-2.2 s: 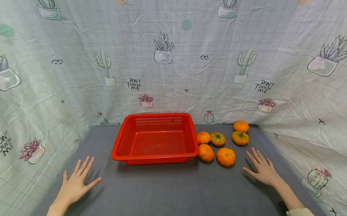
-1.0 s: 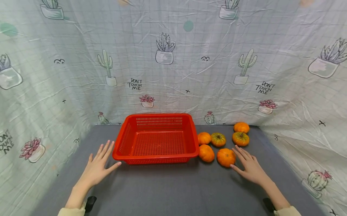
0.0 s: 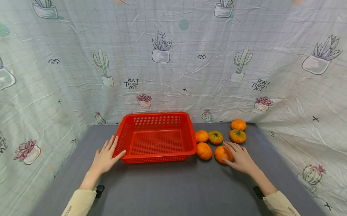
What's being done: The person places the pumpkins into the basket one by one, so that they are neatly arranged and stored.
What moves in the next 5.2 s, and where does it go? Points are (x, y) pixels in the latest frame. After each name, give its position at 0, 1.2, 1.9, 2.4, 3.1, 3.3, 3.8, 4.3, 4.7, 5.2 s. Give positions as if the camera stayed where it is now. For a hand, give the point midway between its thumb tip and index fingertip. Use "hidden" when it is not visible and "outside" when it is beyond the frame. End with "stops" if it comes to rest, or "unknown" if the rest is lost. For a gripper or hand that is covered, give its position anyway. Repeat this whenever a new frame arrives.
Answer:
small orange pumpkin: (223, 155) (224, 152) (232, 155) (230, 154) (230, 155) (230, 154) (228, 152) (224, 151) (221, 149) (216, 145)
right hand: (222, 152) (223, 152) (231, 154) (229, 156) (228, 155) (228, 154) (226, 152) (222, 152) (220, 149) (214, 145)

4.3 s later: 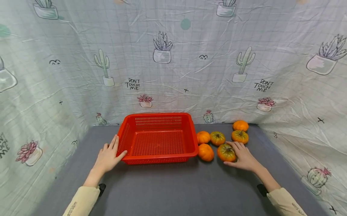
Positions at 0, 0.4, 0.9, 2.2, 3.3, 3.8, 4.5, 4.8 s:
small orange pumpkin: (226, 153) (223, 151) (218, 147) (201, 127) (183, 121) (181, 121) stops
right hand: (224, 153) (221, 151) (216, 147) (199, 128) (180, 121) stops

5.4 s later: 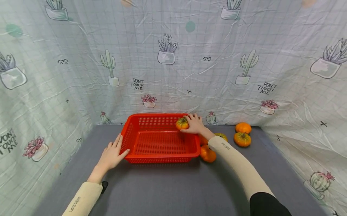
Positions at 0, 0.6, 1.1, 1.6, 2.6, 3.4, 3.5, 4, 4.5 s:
small orange pumpkin: (183, 124) (179, 133) stops
right hand: (181, 123) (181, 124) (183, 124) (188, 127) (213, 137) (242, 137) stops

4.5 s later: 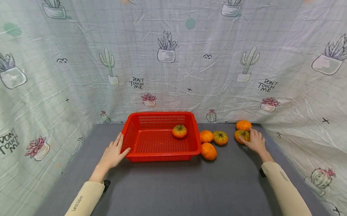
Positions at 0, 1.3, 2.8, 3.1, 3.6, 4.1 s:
small orange pumpkin: (242, 137) (241, 137) (240, 137) (238, 137) (234, 138) (228, 140)
right hand: (244, 133) (241, 136) (240, 136) (237, 136) (232, 137) (226, 139)

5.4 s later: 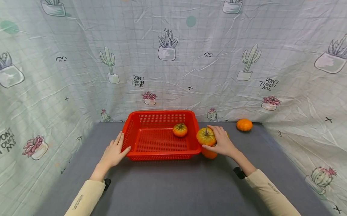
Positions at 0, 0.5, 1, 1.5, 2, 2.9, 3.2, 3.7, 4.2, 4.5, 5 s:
small orange pumpkin: (206, 137) (200, 135) (192, 136) (189, 136) (187, 135) (182, 137) (183, 138) (183, 140) (182, 144) stops
right hand: (204, 136) (197, 135) (190, 135) (186, 134) (184, 135) (179, 136) (181, 137) (181, 138) (182, 138) (184, 137) (192, 135)

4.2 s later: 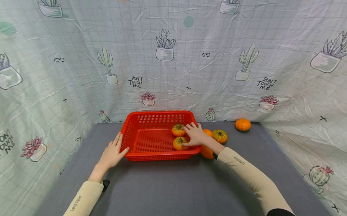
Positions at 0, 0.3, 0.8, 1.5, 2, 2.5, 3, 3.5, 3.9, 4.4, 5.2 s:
right hand: (181, 138) (183, 137) (191, 135) (214, 130) (229, 129) (239, 127) (249, 124) (246, 123) (242, 124) stops

